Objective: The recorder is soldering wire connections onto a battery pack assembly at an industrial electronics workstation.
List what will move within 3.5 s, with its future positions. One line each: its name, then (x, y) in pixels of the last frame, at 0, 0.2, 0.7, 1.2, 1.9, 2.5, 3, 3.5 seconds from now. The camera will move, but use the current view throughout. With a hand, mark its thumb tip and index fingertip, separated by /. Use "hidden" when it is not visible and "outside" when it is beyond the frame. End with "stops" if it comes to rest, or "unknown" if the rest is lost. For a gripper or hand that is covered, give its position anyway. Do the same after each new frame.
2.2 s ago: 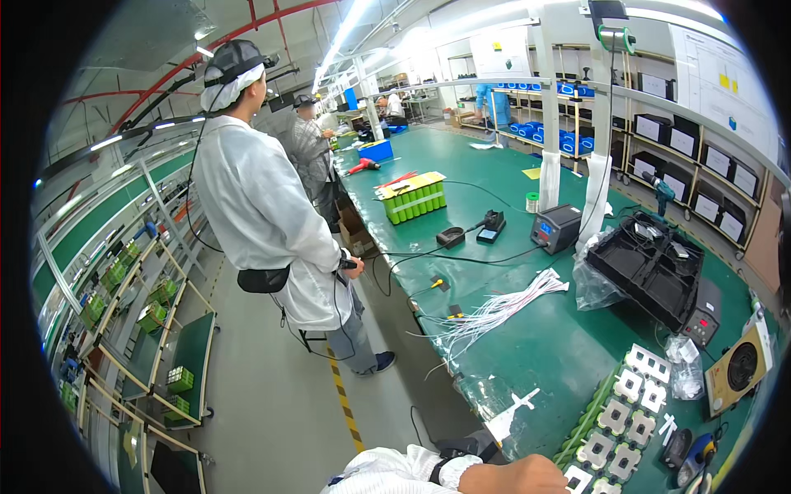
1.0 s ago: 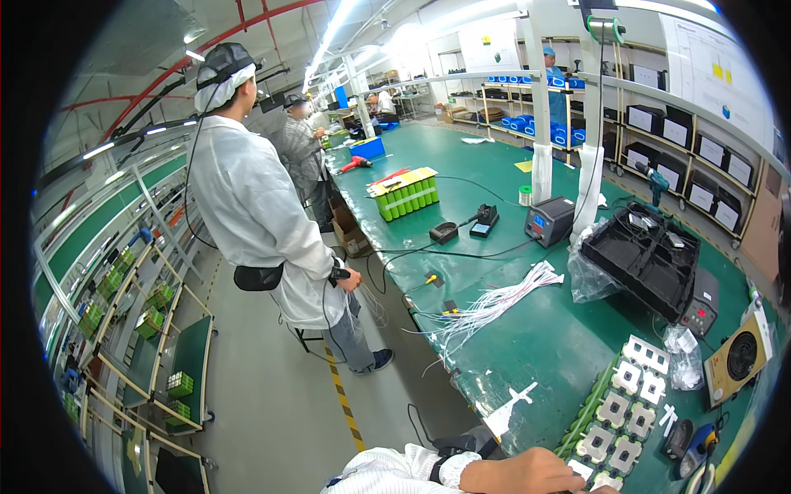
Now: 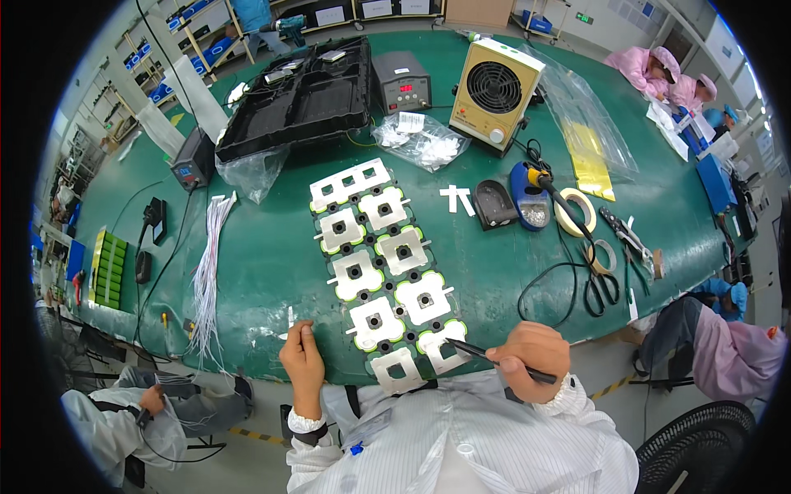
black marker pen: (502, 361) (498, 361) (526, 339) (486, 269) stops
left hand: (304, 328)/(309, 323) (306, 327)/(310, 323) (323, 326)/(324, 322) (324, 330)/(319, 308) stops
right hand: (501, 358)/(495, 355) (495, 358)/(489, 355) (549, 337)/(528, 336) (547, 277)/(524, 285) stops

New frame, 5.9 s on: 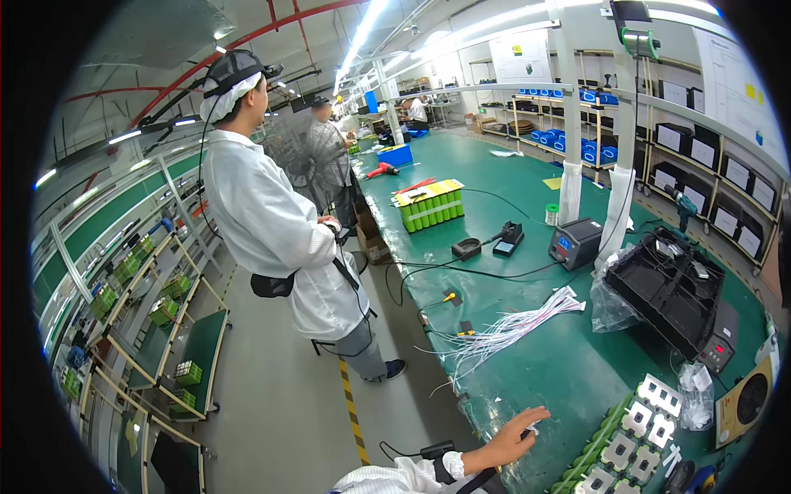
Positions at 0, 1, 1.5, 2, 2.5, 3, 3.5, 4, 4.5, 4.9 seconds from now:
left hand: (531, 434)/(548, 412) (531, 434)/(547, 418) (532, 435)/(548, 425) (529, 439)/(543, 433) (520, 427)/(531, 428) stops

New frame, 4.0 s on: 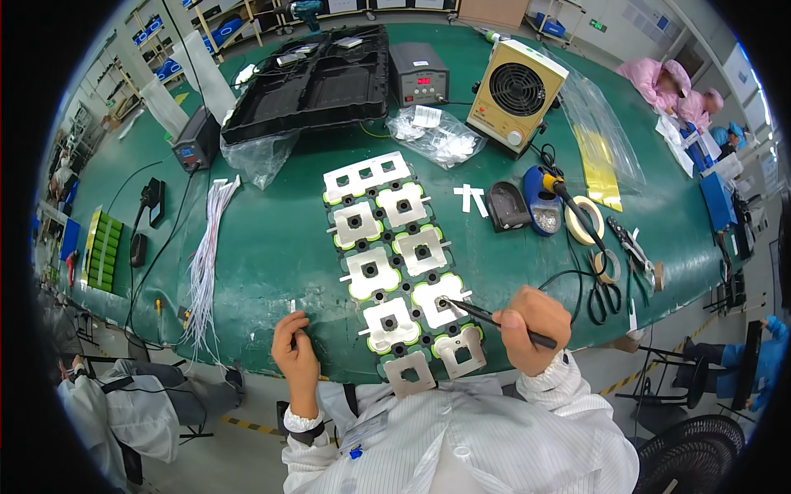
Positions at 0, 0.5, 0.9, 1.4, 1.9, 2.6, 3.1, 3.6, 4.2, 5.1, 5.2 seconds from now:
black marker pen: (501, 322) (491, 313) (488, 270) (470, 253) (477, 217) (448, 207) (425, 177) (409, 180) (425, 204) (418, 225) (416, 228)
right hand: (499, 315)/(501, 323) (486, 304)/(490, 312) (483, 259)/(489, 271) (461, 241)/(469, 254) (466, 204)/(474, 218) (437, 194)/(444, 203) (415, 165)/(422, 174) (396, 169)/(405, 178) (412, 195)/(420, 201) (416, 224)/(412, 222) (419, 225)/(414, 224)

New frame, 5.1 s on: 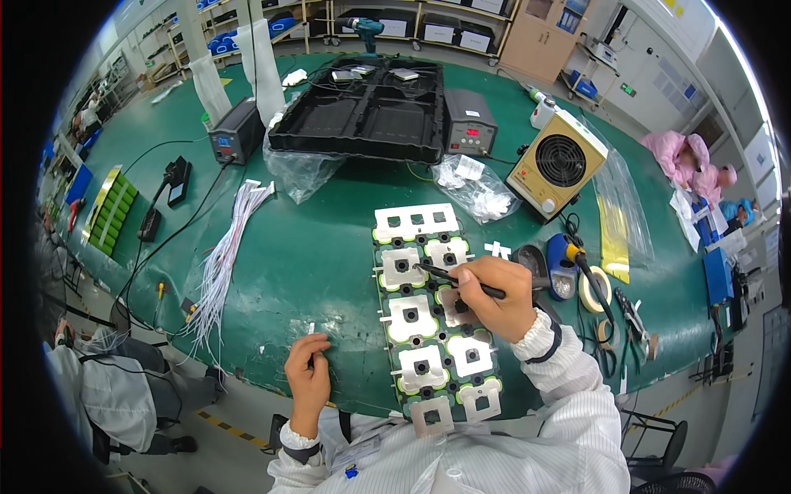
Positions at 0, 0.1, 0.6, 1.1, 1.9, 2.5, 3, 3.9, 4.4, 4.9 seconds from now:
black marker pen: (462, 280) (461, 283) (480, 342) (474, 338) (485, 393) (496, 408) (481, 434) (487, 472) (422, 489) outside
left hand: (317, 354)/(326, 345) (317, 354)/(326, 345) (316, 352)/(325, 345) (316, 352)/(324, 345) (315, 352)/(324, 343) (315, 351)/(324, 344) (316, 351)/(325, 344) (305, 382)/(304, 361) outside/(370, 424) outside
right hand: (461, 279)/(456, 276) (464, 280)/(458, 279) (480, 341)/(474, 337) (477, 337)/(471, 332) (484, 393)/(479, 387) (497, 407)/(493, 403) (481, 435)/(477, 429) (488, 473)/(483, 469) (438, 481)/(433, 473) (437, 493)/(435, 485)

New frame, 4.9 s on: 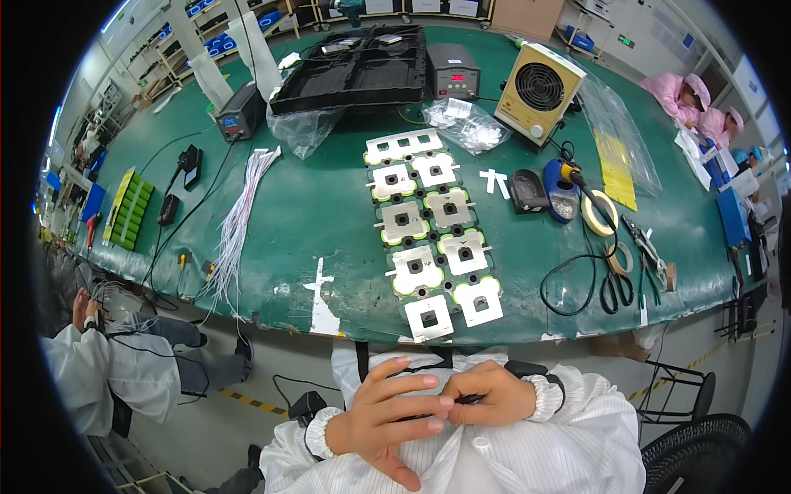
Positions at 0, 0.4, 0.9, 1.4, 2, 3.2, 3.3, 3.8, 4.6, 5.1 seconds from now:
green-cell battery pack with nickel plates: (426, 225) (426, 225) (426, 225) (426, 225) (426, 225) (381, 196) (381, 194) (385, 200) (420, 222) (432, 225)
black marker pen: (452, 401) (549, 334) (550, 255) (545, 247) stops
left hand: outside/(440, 419) (450, 453)/(454, 424) (516, 456)/(541, 448) (326, 320)/(312, 306) (424, 337)/(382, 281) (443, 294)/(405, 263) (442, 291)/(407, 261) (440, 290)/(409, 261) (432, 300)/(406, 269) (423, 314)/(404, 285)
right hand: (443, 416)/(441, 407) (561, 329)/(550, 323) (554, 278)/(559, 261) (541, 264)/(541, 251) (523, 279)/(519, 270) (406, 112)/(399, 111) (398, 116)/(390, 116) (391, 127)/(383, 128) (437, 141)/(428, 142) (448, 144)/(439, 144)

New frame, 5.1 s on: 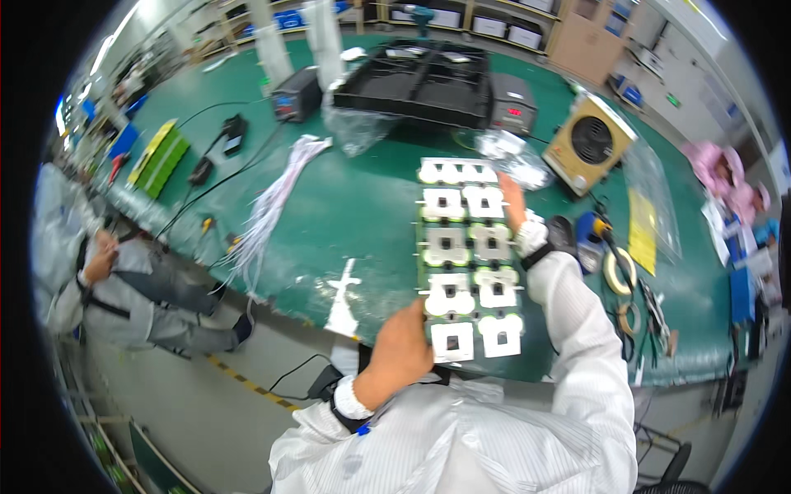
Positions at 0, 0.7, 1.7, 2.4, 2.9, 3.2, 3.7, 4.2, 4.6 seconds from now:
green-cell battery pack with nickel plates: (468, 253) (466, 255) (472, 258) (458, 251) (472, 285) (471, 294) (469, 293) (459, 276) (459, 276)
left hand: (441, 336)/(429, 304) (441, 339)/(423, 302) (458, 343)/(429, 309) (462, 345)/(432, 305) (436, 351)/(470, 330) (423, 345)/(478, 332) (415, 345)/(473, 341) (312, 281)/(325, 263) (400, 243)/(421, 225)
right hand: (496, 176)/(487, 174) (491, 175)/(481, 174) (505, 195)/(489, 199) (490, 157)/(482, 169) (469, 179)/(498, 183) (488, 213)/(500, 208) (481, 203)/(494, 197) (557, 223)/(551, 222) (545, 340)/(540, 339)

